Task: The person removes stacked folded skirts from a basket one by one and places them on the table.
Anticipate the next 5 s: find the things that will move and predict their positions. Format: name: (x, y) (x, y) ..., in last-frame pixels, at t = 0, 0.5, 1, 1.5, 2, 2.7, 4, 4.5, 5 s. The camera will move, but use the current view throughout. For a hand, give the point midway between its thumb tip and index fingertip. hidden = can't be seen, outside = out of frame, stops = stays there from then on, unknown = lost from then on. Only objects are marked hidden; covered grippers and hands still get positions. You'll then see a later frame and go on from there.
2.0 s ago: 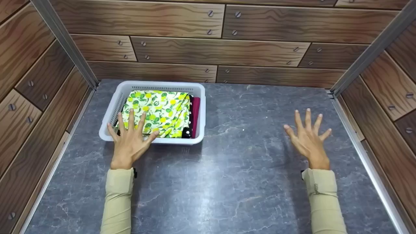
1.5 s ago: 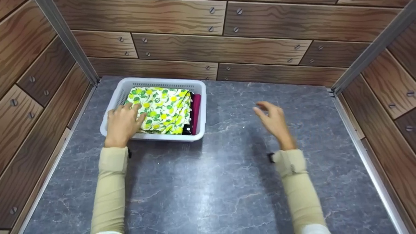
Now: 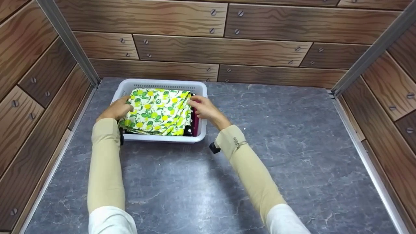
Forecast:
left hand: (140, 106) (142, 107) (141, 107) (142, 110) (145, 109) (149, 112) (151, 108) (151, 111) (156, 110)
right hand: (196, 103) (188, 110) (186, 112) (185, 117) (186, 111) (184, 116) stops

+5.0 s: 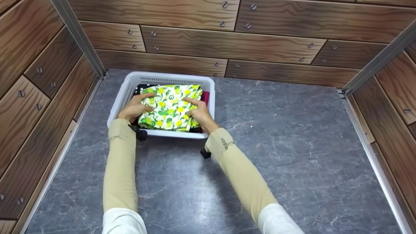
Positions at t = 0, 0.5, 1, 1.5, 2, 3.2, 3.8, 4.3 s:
lemon-print folded skirt: (170, 107) (177, 96) (199, 94) (224, 100) (238, 103) (248, 108) stops
left hand: (163, 104) (167, 94) (187, 93) (211, 98) (227, 99) (238, 102) (218, 100) (201, 99)
right hand: (193, 110) (204, 100) (225, 100) (247, 105) (261, 108) (277, 108) (248, 101) (227, 100)

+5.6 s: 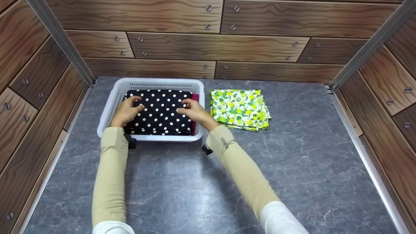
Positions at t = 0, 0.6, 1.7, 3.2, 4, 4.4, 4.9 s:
black polka-dot folded skirt: (158, 112) (156, 112) (156, 113) (156, 112) (154, 107) (158, 101) (172, 100)
left hand: (151, 106) (138, 111) (137, 115) (139, 111) (140, 109) (141, 104) (154, 103)
right hand: (186, 110) (186, 114) (181, 120) (181, 119) (182, 112) (187, 107) (203, 107)

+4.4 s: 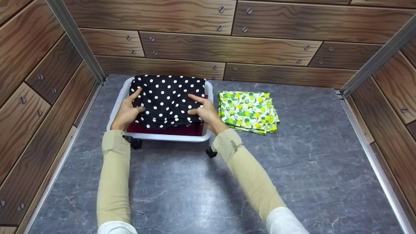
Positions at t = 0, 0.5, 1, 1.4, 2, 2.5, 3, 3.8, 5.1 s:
black polka-dot folded skirt: (168, 101) (182, 100) (204, 109) (222, 118) (248, 139) (251, 155) (248, 147) stops
left hand: (150, 102) (163, 102) (183, 111) (199, 119) (225, 140) (231, 154) (228, 149) (227, 147) (192, 121)
right hand: (196, 107) (212, 108) (234, 118) (250, 130) (274, 150) (277, 162) (274, 155) (276, 151) (246, 117)

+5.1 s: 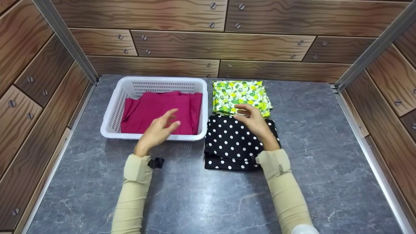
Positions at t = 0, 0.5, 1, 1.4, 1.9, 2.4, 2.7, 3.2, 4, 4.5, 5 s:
left hand: (187, 120) (170, 110) (158, 102) (154, 101) (147, 101) (144, 104) (142, 109) (144, 115) (148, 117) (149, 114) (156, 120)
right hand: (240, 114) (220, 107) (204, 105) (195, 109) (189, 107) (195, 103) (194, 110) (192, 117) (190, 115) (194, 111) (182, 117)

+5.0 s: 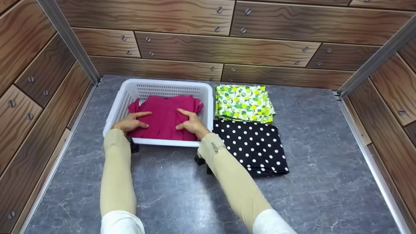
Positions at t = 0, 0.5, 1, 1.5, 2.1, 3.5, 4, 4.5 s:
magenta pleated folded skirt: (164, 118) (164, 117) (164, 112) (167, 104) (182, 95) (236, 106) (255, 112) (279, 116)
left hand: (158, 123) (155, 119) (155, 113) (157, 105) (171, 97) (219, 107) (239, 112) (260, 115)
right hand: (185, 121) (189, 121) (192, 116) (195, 108) (212, 102) (263, 114) (282, 122) (302, 127)

